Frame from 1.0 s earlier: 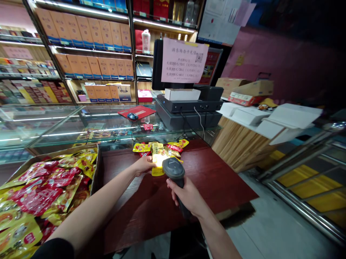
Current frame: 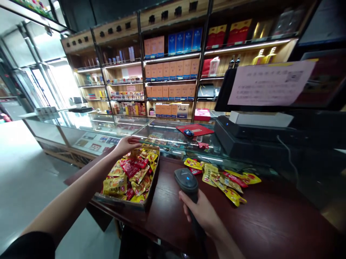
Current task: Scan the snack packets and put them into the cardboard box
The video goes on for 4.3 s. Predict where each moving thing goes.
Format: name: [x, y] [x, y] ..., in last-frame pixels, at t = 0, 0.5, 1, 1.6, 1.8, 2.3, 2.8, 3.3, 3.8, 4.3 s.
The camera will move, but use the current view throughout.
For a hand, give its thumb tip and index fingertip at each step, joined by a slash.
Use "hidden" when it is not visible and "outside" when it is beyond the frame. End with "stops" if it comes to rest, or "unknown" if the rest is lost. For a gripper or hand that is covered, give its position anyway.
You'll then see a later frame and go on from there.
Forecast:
black handheld barcode scanner: [189, 190] [217, 197] [251, 212] [231, 217] [229, 213] [217, 207] [218, 207] [187, 188] [206, 196] [238, 218]
bright yellow snack packet: [194, 164] [194, 164] [194, 169] [195, 176] [197, 178] [199, 182] [198, 178] [152, 139] hidden hidden
red snack packet: [195, 171] [195, 171] [204, 177] [202, 192] stops
left hand: [144, 146]/[142, 141] [187, 163]/[185, 160] [206, 183]/[206, 173] [199, 177]/[197, 175] [199, 176]/[198, 175] [202, 183]/[201, 181] [201, 179]/[200, 176] [155, 143]/[153, 138] [185, 164]/[184, 159] [202, 187]/[198, 178]
right hand: [179, 191]/[183, 194] [207, 196]/[209, 201] [239, 206]/[239, 215] [221, 213]/[222, 218] [218, 209]/[220, 214] [208, 204]/[210, 208] [207, 204]/[209, 208] [177, 191]/[182, 194] [196, 197]/[199, 200] [226, 214]/[229, 221]

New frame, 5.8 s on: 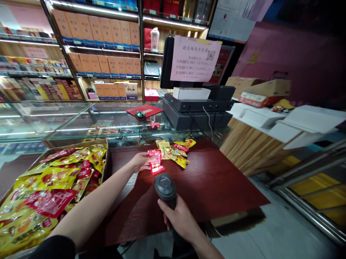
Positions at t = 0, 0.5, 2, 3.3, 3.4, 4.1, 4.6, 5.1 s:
black handheld barcode scanner: [167, 196] [170, 189] hidden [156, 196] [156, 196] [161, 194] [150, 191] [180, 188]
red snack packet: [156, 161] [127, 147] hidden hidden hidden hidden hidden hidden
red snack packet: [155, 125] [155, 125] [159, 124] [147, 163] [147, 163] [142, 156] hidden hidden
left hand: [158, 159]/[156, 157] [135, 143]/[132, 140] [158, 129]/[154, 126] [150, 163]/[148, 160] [150, 163]/[148, 160] [145, 156]/[142, 154] [81, 143]/[76, 142] [158, 150]/[155, 150]

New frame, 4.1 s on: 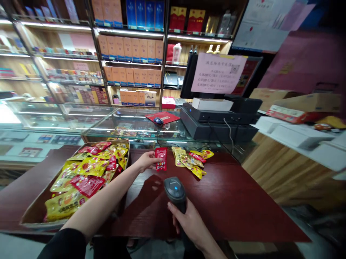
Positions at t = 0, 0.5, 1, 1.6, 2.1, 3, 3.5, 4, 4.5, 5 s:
black handheld barcode scanner: [177, 198] [167, 192] [196, 196] [212, 200] [194, 198] [184, 199] [188, 198] [174, 190] [193, 195] [205, 202]
small gold snack packet: hidden hidden [190, 159] [192, 163] [169, 169] [171, 163] [170, 160] [115, 143] hidden hidden
small gold snack packet: hidden hidden hidden [191, 167] [166, 176] stops
left hand: [164, 160]/[160, 157] [116, 140]/[111, 139] [175, 156]/[172, 155] [187, 168]/[187, 163] [168, 175]/[168, 168] [175, 169]/[173, 161] [173, 166]/[170, 159] [121, 141]/[118, 135] [165, 160]/[163, 156] [170, 180]/[171, 169]
right hand: [167, 200]/[170, 201] [158, 198]/[161, 202] [189, 198]/[189, 202] [205, 198]/[204, 203] [187, 199]/[189, 201] [177, 198]/[178, 200] [179, 199]/[181, 203] [167, 195]/[168, 201] [186, 197]/[186, 203] [198, 201]/[198, 207]

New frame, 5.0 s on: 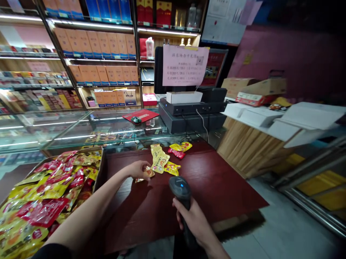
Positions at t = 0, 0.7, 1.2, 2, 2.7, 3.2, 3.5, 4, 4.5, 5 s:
black handheld barcode scanner: [182, 196] [174, 194] [163, 185] [168, 189] [152, 189] [182, 188] [188, 190] [179, 190] [168, 186] [163, 183]
small gold snack packet: [145, 174] [149, 167] [152, 166] [148, 158] [77, 162] hidden hidden hidden hidden hidden
pale yellow snack packet: [160, 162] [160, 162] [160, 162] [160, 162] [160, 162] [162, 163] [164, 161] [151, 164] [155, 163] [156, 160]
left hand: [150, 180]/[151, 168] [151, 171]/[153, 164] [156, 168]/[158, 164] [151, 162]/[152, 158] [89, 160]/[89, 151] [159, 163]/[159, 158] [166, 170]/[162, 164] [152, 166]/[152, 163] [155, 168]/[153, 165] [155, 168]/[155, 164]
right hand: [173, 197]/[176, 202] [165, 195]/[168, 198] [153, 188]/[156, 188] [156, 192]/[162, 196] [142, 197]/[147, 199] [173, 190]/[175, 194] [179, 190]/[180, 195] [171, 192]/[173, 196] [158, 188]/[162, 189] [152, 186]/[157, 187]

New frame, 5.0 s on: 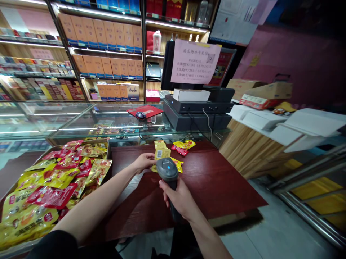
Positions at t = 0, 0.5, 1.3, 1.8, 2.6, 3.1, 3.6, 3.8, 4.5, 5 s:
black handheld barcode scanner: [169, 178] [172, 179] [154, 182] [192, 184] [188, 180] [184, 180] [185, 181] [179, 179] [151, 183] [187, 179]
pale yellow snack packet: [161, 155] [158, 155] [81, 157] hidden hidden hidden hidden hidden hidden hidden
bright yellow snack packet: [177, 165] [177, 165] [177, 165] [175, 163] [169, 165] [168, 167] [168, 165] [157, 157] [63, 174] hidden
left hand: [161, 163]/[160, 160] [160, 161]/[157, 157] [94, 136]/[90, 132] [173, 162]/[172, 157] [170, 162]/[170, 161] [171, 165]/[171, 162] [171, 163]/[170, 161] [159, 155]/[158, 152] [85, 145]/[83, 137] [166, 157]/[159, 148]
right hand: [160, 180]/[163, 181] [162, 181]/[164, 184] [143, 190]/[148, 191] [185, 186]/[184, 189] [180, 181]/[181, 185] [176, 181]/[177, 185] [176, 182]/[178, 186] [171, 183]/[173, 187] [141, 191]/[146, 192] [180, 182]/[180, 185]

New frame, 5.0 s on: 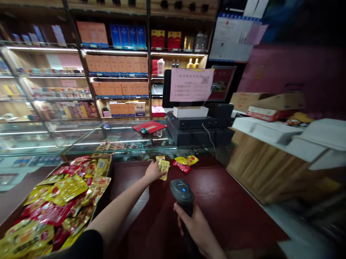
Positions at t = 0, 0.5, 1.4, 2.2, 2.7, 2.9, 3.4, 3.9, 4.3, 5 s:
black handheld barcode scanner: [184, 199] [180, 201] [157, 203] [151, 201] [144, 202] [165, 197] [198, 197] [175, 203] [154, 208] [151, 205]
pale yellow snack packet: [163, 169] [158, 171] [148, 176] [111, 156] [26, 198] stops
small gold snack packet: [161, 158] [161, 158] [161, 158] [161, 158] [161, 158] [161, 158] [166, 165] [155, 180] [143, 178] [145, 176]
left hand: [166, 174]/[160, 164] [159, 179]/[161, 175] [151, 184]/[151, 179] [113, 166]/[114, 160] [105, 164]/[104, 160] [141, 164]/[141, 161] [164, 161]/[167, 162] [152, 183]/[153, 177] [146, 184]/[143, 180] [146, 183]/[144, 180]
right hand: [175, 202]/[177, 206] [172, 203]/[174, 207] [146, 207]/[151, 209] [141, 208]/[147, 211] [134, 212]/[141, 213] [156, 204]/[160, 207] [190, 197]/[191, 204] [167, 208]/[170, 210] [143, 214]/[149, 215] [141, 209]/[146, 212]

